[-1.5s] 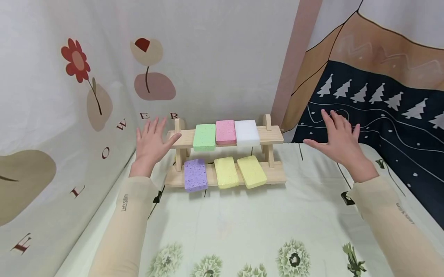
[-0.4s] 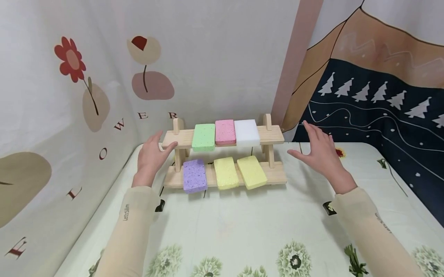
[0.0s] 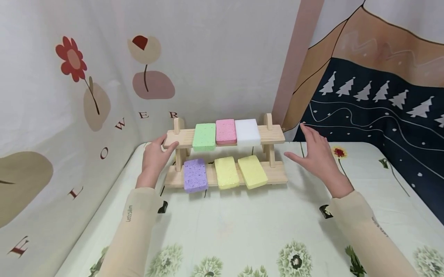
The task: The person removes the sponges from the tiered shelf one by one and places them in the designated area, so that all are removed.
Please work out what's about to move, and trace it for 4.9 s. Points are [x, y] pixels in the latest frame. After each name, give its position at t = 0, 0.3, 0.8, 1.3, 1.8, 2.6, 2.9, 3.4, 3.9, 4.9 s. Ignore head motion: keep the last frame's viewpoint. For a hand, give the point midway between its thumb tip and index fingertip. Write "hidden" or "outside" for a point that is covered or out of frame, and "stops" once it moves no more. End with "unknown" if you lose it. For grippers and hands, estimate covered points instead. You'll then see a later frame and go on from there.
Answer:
right hand: [288, 138] [285, 140] [277, 142] [266, 144] [259, 145] [254, 139] [253, 138] [252, 136] [252, 133] [256, 134]

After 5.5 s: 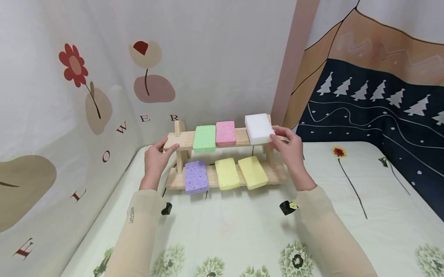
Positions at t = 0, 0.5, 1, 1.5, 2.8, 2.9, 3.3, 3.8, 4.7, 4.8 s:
white sponge: [259, 128] [272, 126] [281, 125] [290, 127] [301, 139] [301, 140] [301, 144] [299, 150] [299, 156] [299, 156]
right hand: [266, 131] [278, 129] [288, 128] [298, 130] [308, 144] [309, 145] [308, 149] [307, 154] [306, 160] [307, 160]

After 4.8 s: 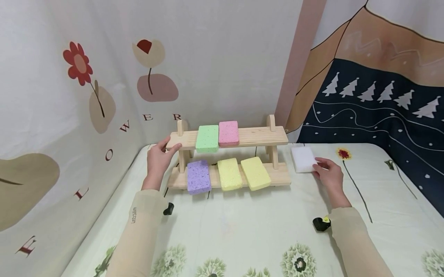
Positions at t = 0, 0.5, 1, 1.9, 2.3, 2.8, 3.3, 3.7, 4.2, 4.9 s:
right hand: [311, 162] [312, 162] [314, 159] [311, 151] [306, 151] [296, 153] [284, 154] [275, 151] [266, 148] [254, 140]

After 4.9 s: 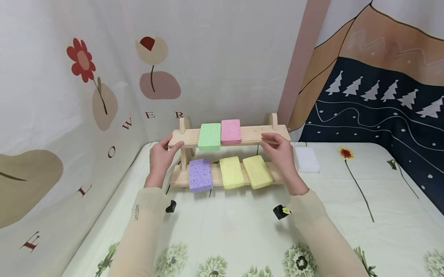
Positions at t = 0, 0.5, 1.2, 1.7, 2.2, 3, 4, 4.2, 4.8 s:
pink sponge: [231, 132] [231, 132] [231, 132] [231, 132] [234, 132] [241, 133] [256, 130] [260, 128] [269, 126]
right hand: [256, 139] [247, 137] [235, 135] [232, 134] [236, 136] [246, 137] [261, 134] [266, 132] [276, 130]

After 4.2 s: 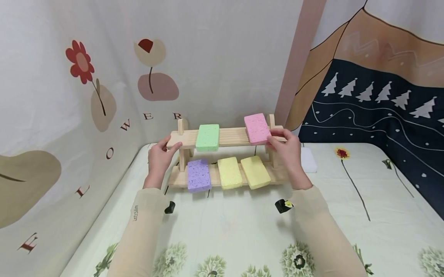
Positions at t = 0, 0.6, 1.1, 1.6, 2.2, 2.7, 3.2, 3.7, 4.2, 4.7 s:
pink sponge: [257, 129] [266, 126] [277, 126] [288, 127] [301, 130] [312, 134] [320, 141] [325, 147] [327, 153] [326, 156]
right hand: [263, 133] [273, 131] [284, 131] [296, 132] [310, 137] [321, 141] [328, 147] [332, 152] [334, 158] [333, 163]

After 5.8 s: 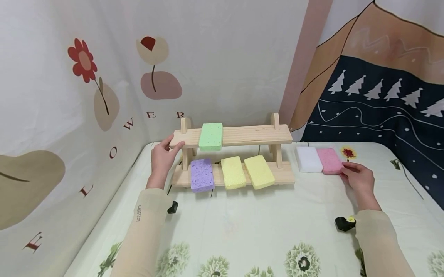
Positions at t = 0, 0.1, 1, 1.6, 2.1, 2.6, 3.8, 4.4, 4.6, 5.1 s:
right hand: [339, 166] [340, 166] [341, 160] [331, 158] [319, 160] [305, 159] [258, 144] [234, 141] [227, 141] [219, 141]

